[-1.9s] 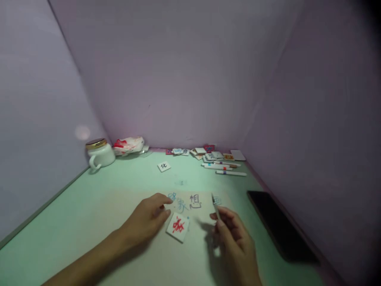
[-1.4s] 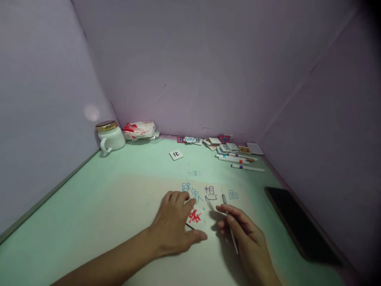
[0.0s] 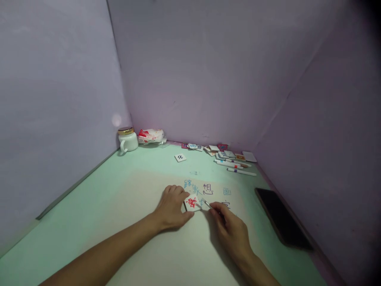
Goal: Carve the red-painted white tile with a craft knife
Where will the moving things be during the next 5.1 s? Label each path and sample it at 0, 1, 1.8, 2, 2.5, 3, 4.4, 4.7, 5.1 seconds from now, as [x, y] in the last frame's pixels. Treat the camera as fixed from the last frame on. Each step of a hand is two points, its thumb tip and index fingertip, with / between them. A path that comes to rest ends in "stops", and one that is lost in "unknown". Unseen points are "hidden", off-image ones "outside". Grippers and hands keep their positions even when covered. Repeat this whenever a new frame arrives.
red-painted white square tile: [192, 203] [191, 200] [184, 209] [187, 208] [190, 204] [192, 201] [196, 201] stops
silver craft knife: [211, 208] [215, 199] [223, 196] [227, 179] [212, 195] [208, 199] [206, 201] [206, 201] [206, 194]
left hand: [193, 212]/[190, 198] [190, 207]/[187, 201] [184, 221]/[186, 206] [187, 218]/[185, 206] [192, 212]/[187, 199] [190, 212]/[193, 197] [191, 210]/[199, 202] stops
right hand: [212, 209]/[209, 208] [217, 208]/[214, 210] [223, 199]/[225, 197] [224, 182]/[227, 183] [214, 198]/[214, 199] [212, 203]/[208, 202] [209, 197]/[208, 203] [208, 197]/[207, 203] [208, 191]/[207, 196]

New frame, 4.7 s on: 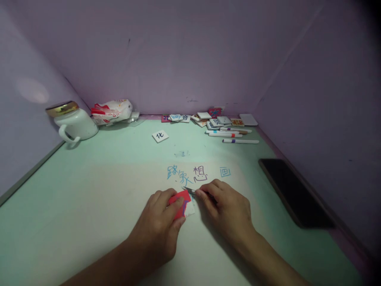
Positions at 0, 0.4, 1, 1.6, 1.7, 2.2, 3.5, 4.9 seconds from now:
silver craft knife: [198, 193] [197, 185] [197, 189] [195, 190] [195, 191] [195, 191] [196, 195] [196, 197]
right hand: [200, 189]/[199, 195] [200, 181]/[198, 187] [199, 185]/[199, 191] [198, 185]/[199, 192] [198, 185]/[199, 193] [198, 187]/[200, 195] [198, 189]/[201, 197] [198, 193]/[202, 204]

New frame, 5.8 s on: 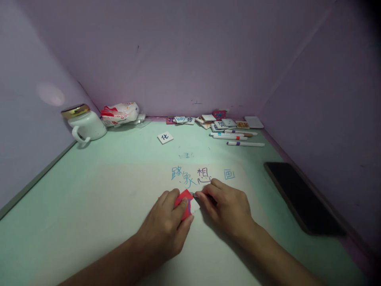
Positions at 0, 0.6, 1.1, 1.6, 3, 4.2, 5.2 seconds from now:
red-painted white square tile: [186, 204] [185, 204] [184, 203] [184, 205] [187, 213] [184, 209] [186, 212]
silver craft knife: [198, 196] [199, 195] [197, 196] [199, 196] [221, 186] [197, 198] [196, 200]
left hand: [187, 212]/[192, 204] [184, 214]/[191, 207] [182, 214]/[190, 209] [181, 215]/[190, 209] [181, 217]/[188, 208] [183, 221]/[181, 215] [183, 225]/[185, 217]
right hand: [200, 191]/[205, 200] [202, 191]/[205, 200] [199, 190]/[204, 201] [201, 193]/[207, 202] [225, 185]/[223, 192] [201, 201]/[199, 193] [199, 200]/[197, 201]

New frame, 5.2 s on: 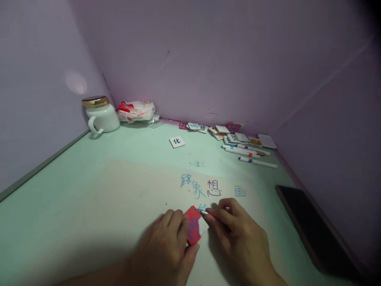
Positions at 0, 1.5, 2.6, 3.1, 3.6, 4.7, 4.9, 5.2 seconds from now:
silver craft knife: [206, 213] [212, 211] [206, 214] [222, 201] [232, 198] [214, 214] [208, 219] [207, 221]
left hand: [191, 238]/[193, 230] [190, 239]/[195, 228] [189, 241]/[197, 231] [190, 238]/[198, 220] unknown
right hand: [210, 214]/[206, 214] [218, 215]/[214, 212] [215, 213]/[213, 221] [227, 205]/[224, 204] [236, 198]/[232, 199] [215, 220]/[213, 218] [214, 222]/[210, 223] [213, 224]/[209, 225]

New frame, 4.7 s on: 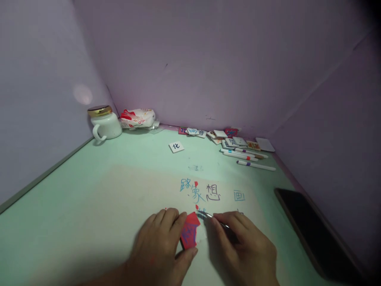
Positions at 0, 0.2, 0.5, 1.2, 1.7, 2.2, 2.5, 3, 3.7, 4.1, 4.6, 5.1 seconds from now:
silver craft knife: [211, 217] [206, 222] [205, 223] [204, 223] [205, 222] [218, 205] [212, 218] [200, 224] [200, 224] [210, 204] [200, 223] [205, 210]
left hand: [188, 241]/[190, 218] [186, 239]/[191, 216] [184, 236]/[189, 217] [183, 240]/[191, 220] [189, 241]/[191, 221] [189, 239]/[189, 223] [186, 251]/[184, 227] [194, 268]/[193, 246] [193, 270]/[196, 251] [191, 276]/[194, 260] [192, 272]/[196, 249] [189, 262]/[194, 251]
right hand: [213, 223]/[211, 221] [211, 224]/[208, 226] [211, 226]/[208, 228] [210, 223]/[209, 229] [211, 222]/[209, 230] [222, 208]/[219, 209] [214, 218]/[213, 220] [206, 229]/[205, 227] [205, 225]/[205, 230] [214, 207]/[213, 211] [208, 224]/[205, 226] [211, 211]/[210, 215]

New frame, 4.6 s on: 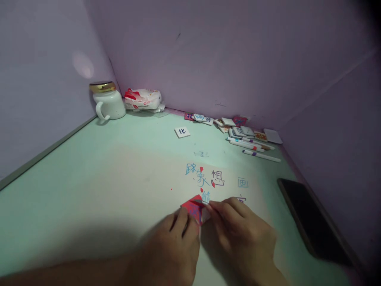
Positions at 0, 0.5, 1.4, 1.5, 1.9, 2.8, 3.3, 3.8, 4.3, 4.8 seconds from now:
red-painted white square tile: [196, 211] [196, 210] [197, 211] [198, 211] [198, 211] [198, 212] [198, 212] [199, 214] [203, 215] [199, 211]
silver craft knife: [206, 203] [211, 192] [213, 202] [213, 204] [209, 204] [228, 194] [211, 204] [223, 188] [217, 200] [207, 205]
left hand: [197, 244]/[200, 226] [194, 236]/[198, 227] [193, 218]/[195, 199] [192, 218]/[195, 200] [190, 219]/[197, 204] [193, 220]/[198, 206] [193, 221]/[202, 210] [193, 224]/[200, 217] [207, 238]/[203, 224] [202, 236]/[205, 224]
right hand: [215, 204]/[210, 206] [217, 193]/[215, 197] [218, 202]/[215, 205] [217, 204]/[214, 207] [216, 204]/[212, 209] [232, 195]/[229, 196] [218, 203]/[214, 209] [227, 190]/[224, 192] [219, 202]/[217, 204] [215, 205]/[210, 212]

